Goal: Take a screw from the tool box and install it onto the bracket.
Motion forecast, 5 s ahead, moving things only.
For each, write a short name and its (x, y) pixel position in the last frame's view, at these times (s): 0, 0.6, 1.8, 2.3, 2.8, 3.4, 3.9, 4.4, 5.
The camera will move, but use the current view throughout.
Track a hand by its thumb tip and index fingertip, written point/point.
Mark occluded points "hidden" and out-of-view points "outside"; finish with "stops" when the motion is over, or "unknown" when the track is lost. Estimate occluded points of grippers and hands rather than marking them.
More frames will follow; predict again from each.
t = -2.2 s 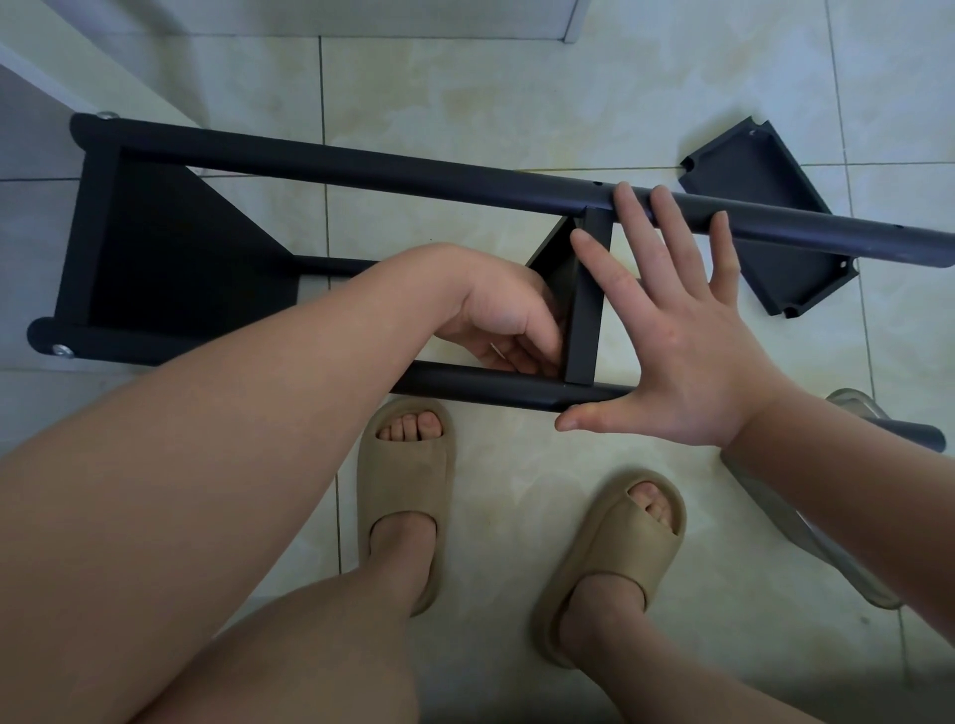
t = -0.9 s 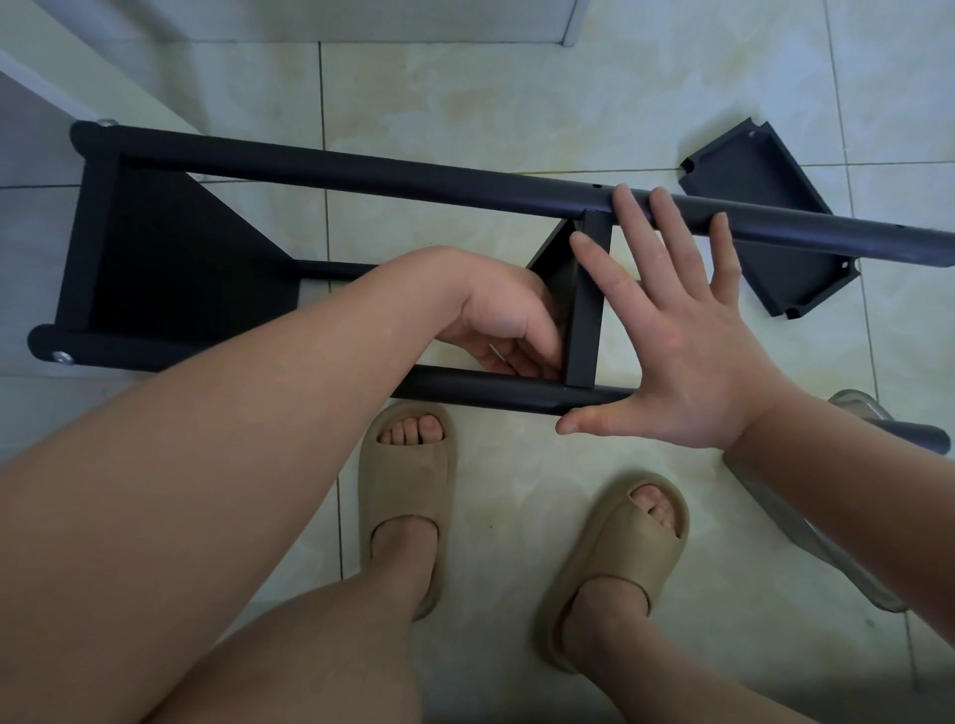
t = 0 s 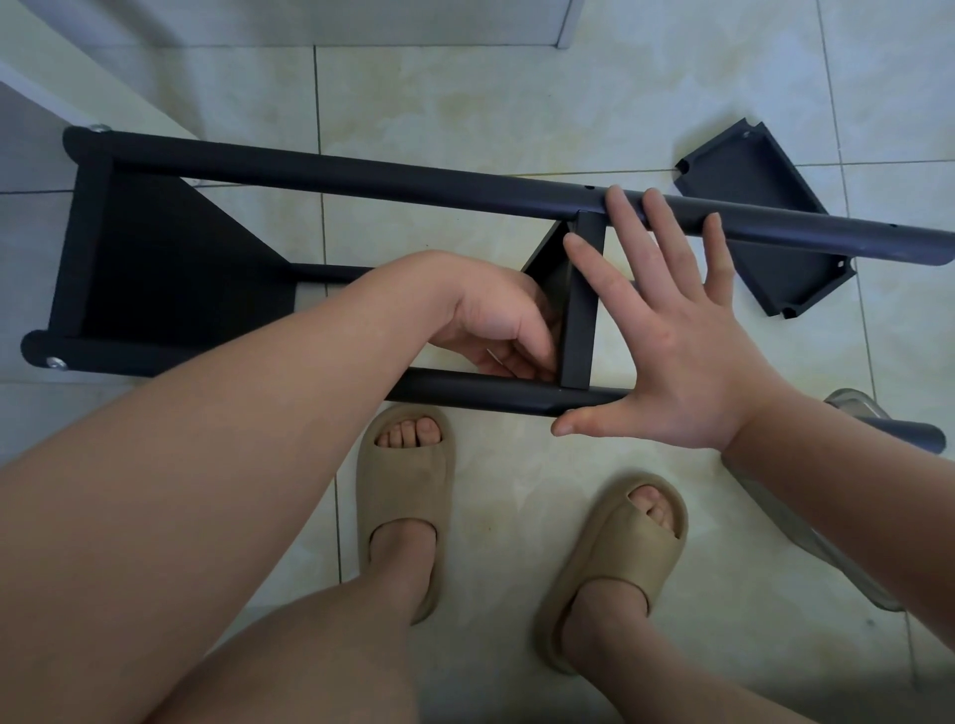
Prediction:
black metal shelf rack (bracket): (571, 288) (571, 289) (571, 288) (572, 288) (571, 289) (572, 288) (566, 316) (567, 344) (524, 281)
left hand: (547, 374)/(567, 376) (552, 370)/(571, 379) (552, 378)/(564, 383) (546, 375)/(563, 368) (554, 356)/(564, 363) (548, 373)/(571, 367) (535, 346)/(530, 353) (428, 394)/(463, 375) (395, 165)/(449, 127)
right hand: (543, 419)/(573, 238) (542, 416)/(572, 237) (541, 418)/(574, 237) (542, 416)/(574, 239) (542, 416)/(574, 238) (544, 419)/(574, 238) (550, 419)/(568, 231) (589, 478)/(598, 336) (624, 224)/(639, 110)

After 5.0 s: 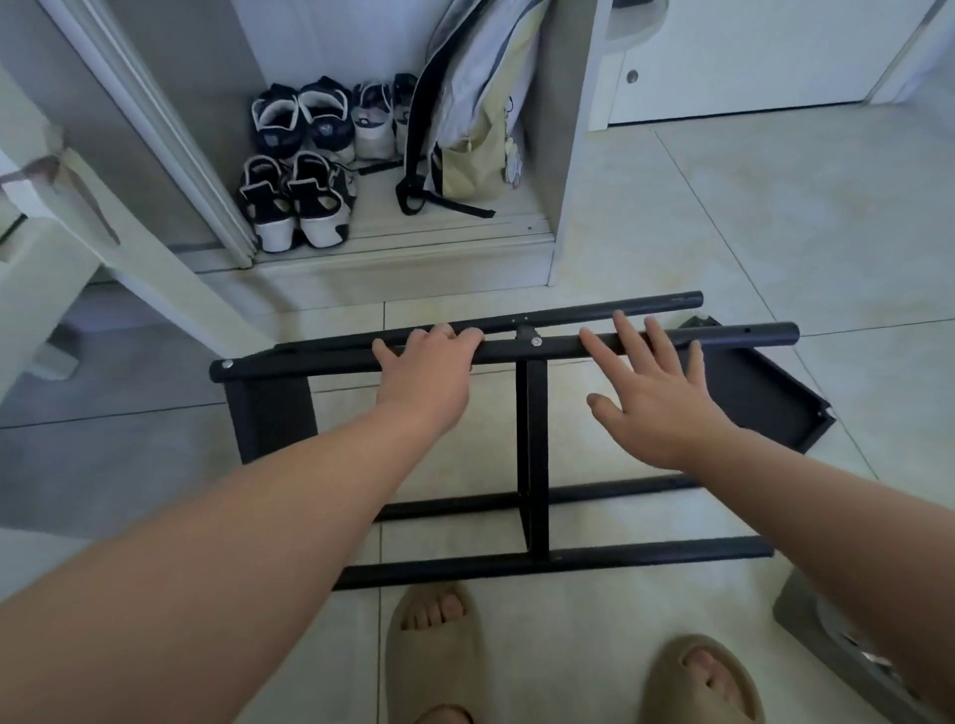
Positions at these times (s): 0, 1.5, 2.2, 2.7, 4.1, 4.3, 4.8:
black metal shelf rack (bracket): (531, 433) (520, 402) (525, 405) stops
silver screw: hidden hidden hidden hidden (829, 622) (832, 622) (839, 534)
left hand: (442, 367)/(473, 344) (538, 456)/(530, 474) (545, 459)/(541, 477) (549, 456)/(535, 470) (810, 579)/(807, 583) (814, 581)/(807, 584) (731, 530)/(724, 540)
right hand: (592, 390)/(585, 326) (564, 498)/(559, 477) (565, 497)/(562, 484) (564, 497)/(557, 469) (842, 633)/(839, 618) (849, 633)/(846, 625) (853, 552)/(824, 518)

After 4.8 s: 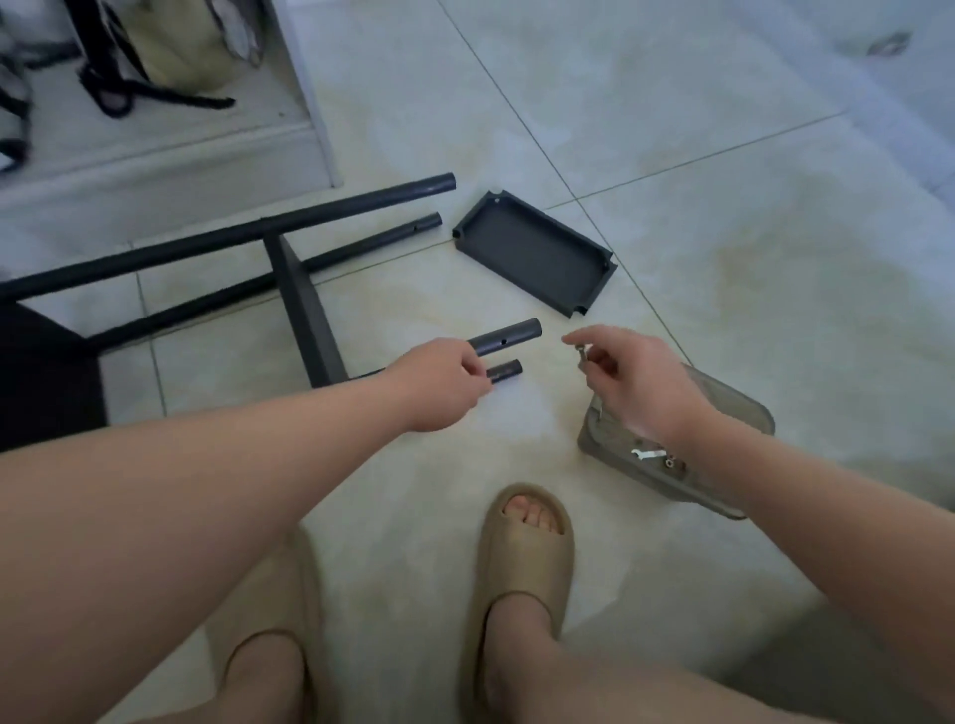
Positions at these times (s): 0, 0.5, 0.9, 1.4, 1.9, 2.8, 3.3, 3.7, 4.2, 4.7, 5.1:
silver screw: (580, 354) (354, 343) (331, 372) (329, 399) (322, 406) (315, 408) (313, 406) (314, 406) hidden hidden hidden
left hand: (483, 378)/(481, 390) (265, 359)/(274, 362) (294, 346)/(306, 364) (321, 365)/(317, 404) (322, 365)/(313, 406) (323, 363)/(308, 400) (322, 365)/(305, 399) (321, 365)/(306, 402) (323, 366)/(314, 389) (343, 361)/(327, 336) (517, 393)/(509, 341)
right hand: (593, 366)/(568, 344) (363, 337)/(349, 340) (352, 376)/(331, 374) (348, 406)/(335, 401) (342, 417)/(326, 411) (325, 413)/(320, 413) (324, 413)/(318, 413) (328, 412)/(315, 410) (322, 402)/(336, 401) (381, 415)/(381, 362) (585, 418)/(586, 353)

